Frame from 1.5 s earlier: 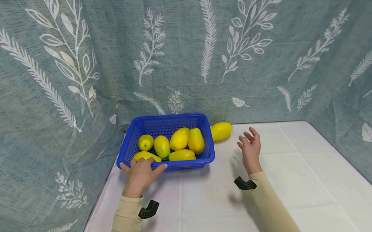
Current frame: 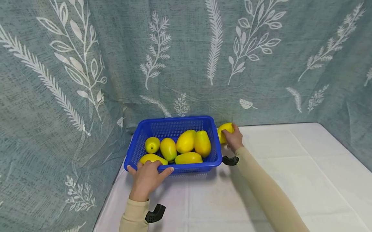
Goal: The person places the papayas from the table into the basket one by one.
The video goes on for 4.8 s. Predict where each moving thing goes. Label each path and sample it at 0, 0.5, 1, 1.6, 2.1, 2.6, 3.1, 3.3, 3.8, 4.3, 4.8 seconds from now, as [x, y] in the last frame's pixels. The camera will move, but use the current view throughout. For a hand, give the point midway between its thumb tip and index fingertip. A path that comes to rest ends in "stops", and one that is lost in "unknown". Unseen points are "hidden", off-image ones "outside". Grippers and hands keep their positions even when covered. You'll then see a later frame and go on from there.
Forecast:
large yellow papaya: [226, 133] [226, 132] [227, 134] [223, 132] [232, 134] [221, 122] [175, 152] [172, 154] stops
right hand: [219, 126] [220, 126] [220, 127] [215, 127] [225, 127] [214, 118] [172, 149] [173, 151] [227, 140] [247, 139] [246, 142]

